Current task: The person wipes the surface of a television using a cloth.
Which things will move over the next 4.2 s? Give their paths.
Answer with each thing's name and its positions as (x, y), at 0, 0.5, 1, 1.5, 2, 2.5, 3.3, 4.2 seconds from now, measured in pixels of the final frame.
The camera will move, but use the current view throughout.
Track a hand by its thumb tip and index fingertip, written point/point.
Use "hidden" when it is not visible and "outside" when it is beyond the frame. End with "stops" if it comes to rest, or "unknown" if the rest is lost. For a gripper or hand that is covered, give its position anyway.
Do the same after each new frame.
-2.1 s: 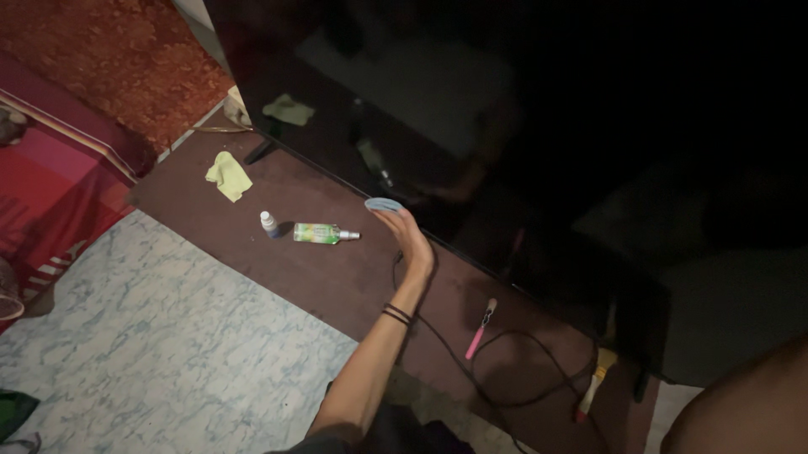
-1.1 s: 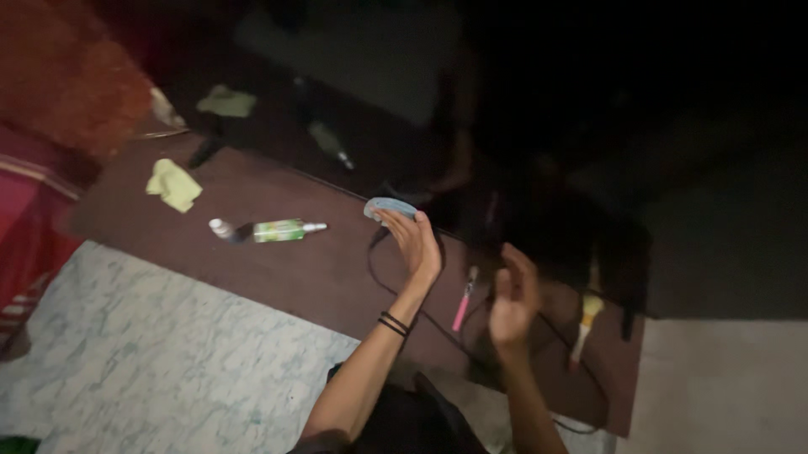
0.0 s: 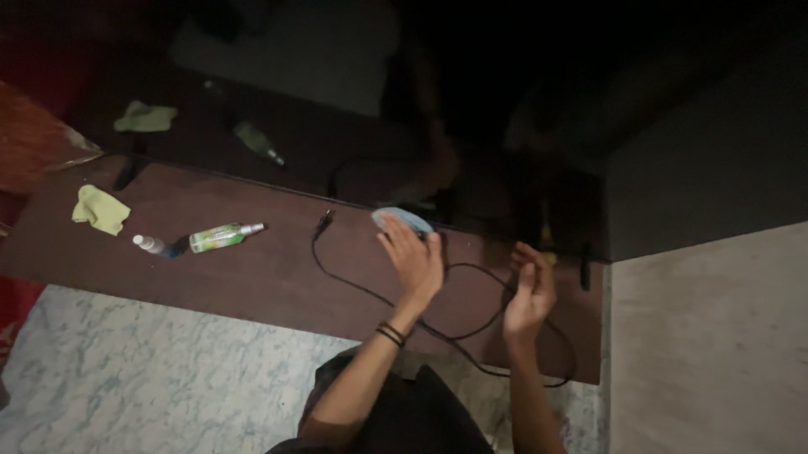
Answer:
light blue cloth: (401, 221) (401, 221) (379, 216) (344, 206) (282, 191) (400, 209) (434, 229) (446, 242)
left hand: (433, 232)/(392, 213) (440, 239)/(394, 218) (420, 229)/(372, 211) (381, 203)/(338, 204) (324, 182)/(286, 188) (430, 219)/(389, 209) (418, 224)/(414, 216) (436, 250)/(429, 237)
right hand: (530, 265)/(522, 246) (519, 263)/(511, 245) (496, 258)/(491, 242) (507, 263)/(499, 245) (483, 260)/(474, 244) (502, 264)/(493, 247) (441, 259)/(440, 247) (452, 266)/(457, 253)

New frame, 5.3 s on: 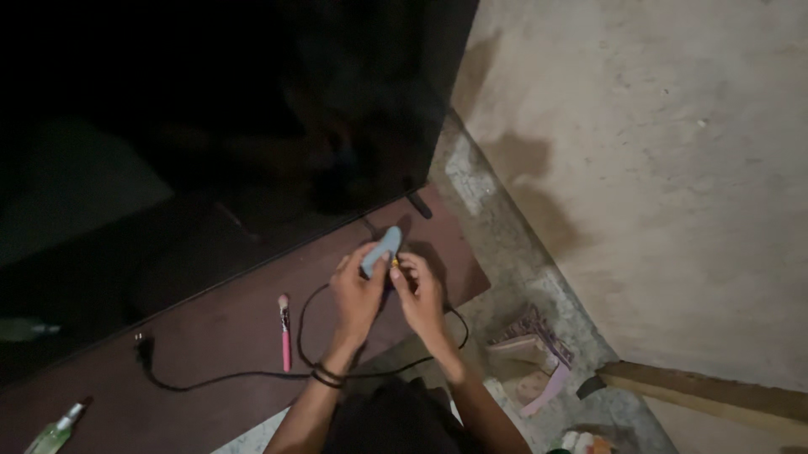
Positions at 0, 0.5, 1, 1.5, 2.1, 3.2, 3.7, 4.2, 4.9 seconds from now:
light blue cloth: (383, 250) (457, 217) (398, 202) (420, 191) (426, 181) (443, 154) (443, 133) (423, 143) outside
left hand: (381, 255)/(374, 242) (391, 257)/(387, 232) (367, 272)/(355, 243) (355, 269)/(346, 251) (357, 265)/(352, 248) (354, 258)/(355, 237) (367, 245)/(370, 221) (374, 235)/(378, 212) (367, 235)/(366, 212)
right hand: (395, 270)/(401, 256) (460, 223)/(453, 217) (385, 219)/(403, 198) (408, 211)/(428, 185) (409, 191)/(431, 179) (431, 160)/(451, 152) (422, 152)/(460, 128) (411, 162)/(433, 135) (451, 4)/outside

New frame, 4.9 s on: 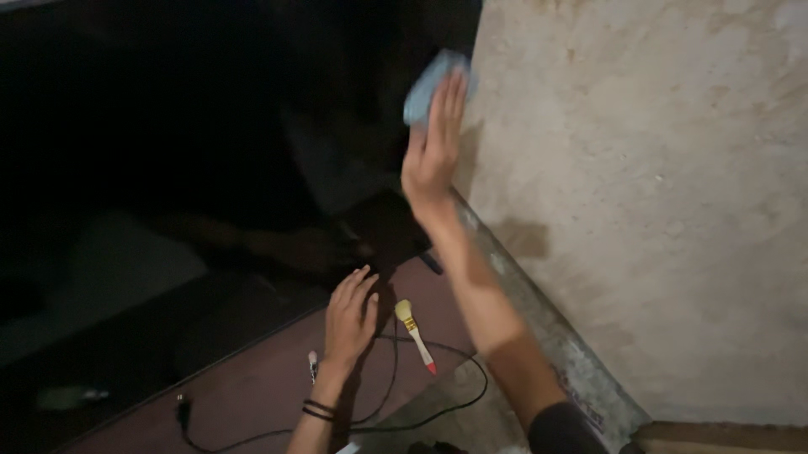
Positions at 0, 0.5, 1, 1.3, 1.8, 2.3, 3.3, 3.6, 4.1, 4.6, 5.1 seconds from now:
light blue cloth: (436, 88) (398, 231) (429, 30) (415, 183) (417, 173) (427, 121) (415, 12) (363, 216) (353, 96) (346, 240) (332, 32)
left hand: (375, 295)/(373, 275) (369, 301)/(368, 283) (367, 301)/(366, 285) (370, 303)/(369, 288) (371, 307)/(374, 294) (372, 306)/(374, 293) (366, 307)/(368, 294) (361, 309)/(365, 297) (356, 308)/(360, 295) (330, 277)/(333, 262) (334, 287)/(338, 275)
right hand: (424, 117)/(444, 79) (395, 249)/(397, 228) (434, 54)/(430, 29) (415, 194)/(410, 186) (424, 179)/(411, 171) (433, 139)/(421, 132) (431, 40)/(418, 12) (364, 233)/(356, 228) (366, 112)/(346, 104) (350, 259)/(341, 253) (350, 58)/(332, 44)

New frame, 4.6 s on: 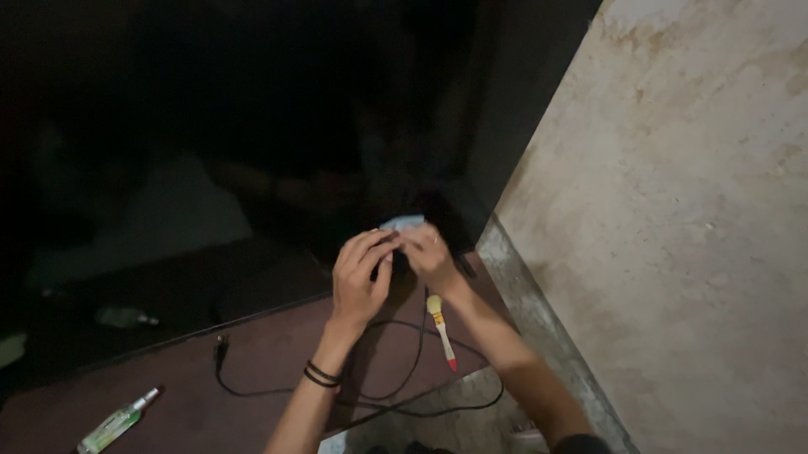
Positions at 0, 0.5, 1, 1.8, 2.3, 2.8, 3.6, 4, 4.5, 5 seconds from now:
light blue cloth: (403, 226) (452, 31) (395, 213) (384, 129) (600, 0) (459, 31) (415, 113) (419, 154) (417, 160) (474, 118)
left hand: (387, 254)/(393, 242) (387, 265)/(393, 255) (384, 266)/(390, 255) (378, 263)/(385, 253) (386, 257)/(394, 248) (385, 257)/(392, 249) (337, 123)/(336, 86) (414, 160)/(409, 141) (401, 166)/(397, 151) (431, 195)/(430, 145)
right hand: (403, 244)/(396, 237) (460, 56)/(451, 41) (393, 233)/(387, 227) (379, 149)/(368, 138) (583, 8)/outside (464, 63)/(458, 39) (422, 129)/(423, 98) (450, 150)/(429, 122) (440, 156)/(454, 130) (494, 126)/(483, 111)

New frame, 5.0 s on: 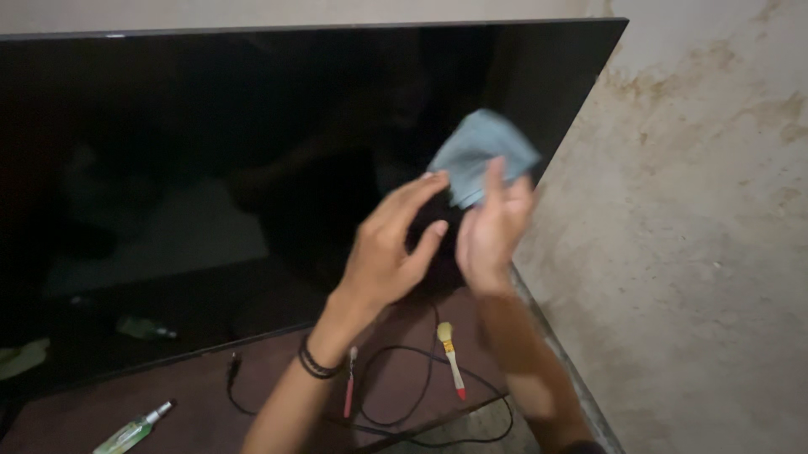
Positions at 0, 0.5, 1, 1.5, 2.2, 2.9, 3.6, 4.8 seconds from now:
light blue cloth: (482, 154) (418, 151) (398, 278) (413, 292) (390, 269) (385, 162) (370, 307) (390, 330)
left hand: (441, 225)/(441, 178) (377, 230)/(373, 206) (367, 255)/(366, 239) (401, 296)/(402, 293) (387, 289)/(383, 272) (362, 294)/(354, 271) (336, 304)/(333, 284) (299, 336)/(300, 325)
right hand: (501, 162)/(490, 148) (416, 181)/(400, 147) (410, 291)/(391, 280) (421, 283)/(411, 275) (402, 287)/(407, 258) (384, 193)/(375, 161) (384, 322)/(377, 304) (409, 323)/(401, 310)

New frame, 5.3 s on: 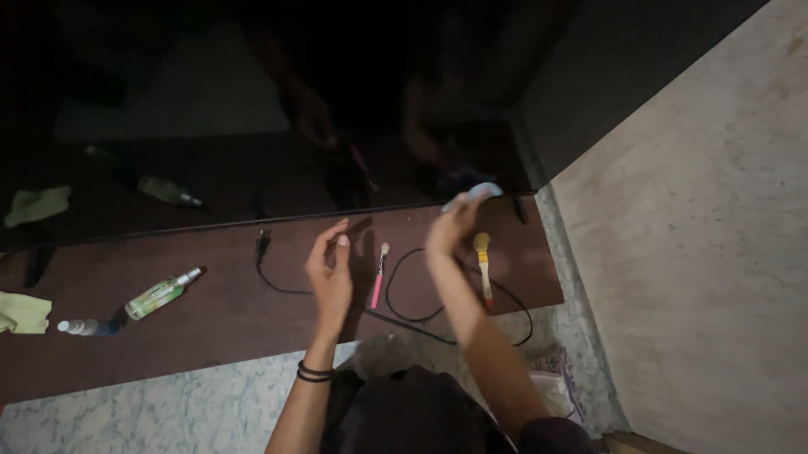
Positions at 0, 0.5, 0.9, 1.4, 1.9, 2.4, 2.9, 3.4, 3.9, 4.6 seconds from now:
light blue cloth: (475, 195) (411, 220) (468, 169) (476, 213) (460, 183) (484, 170) (443, 199) (454, 193) (471, 200) (466, 210)
left hand: (344, 237)/(346, 225) (347, 238)/(350, 228) (355, 236)/(358, 227) (363, 236)/(367, 224) (401, 238)/(402, 224) (419, 239)/(421, 225) (417, 239)/(419, 226) stops
right hand: (465, 194)/(488, 189) (423, 225)/(420, 211) (443, 186)/(469, 161) (486, 221)/(497, 203) (445, 196)/(459, 179) (486, 165)/(496, 167) (442, 202)/(451, 194) (458, 197)/(463, 192) (476, 204)/(479, 197) (461, 211)/(470, 206)

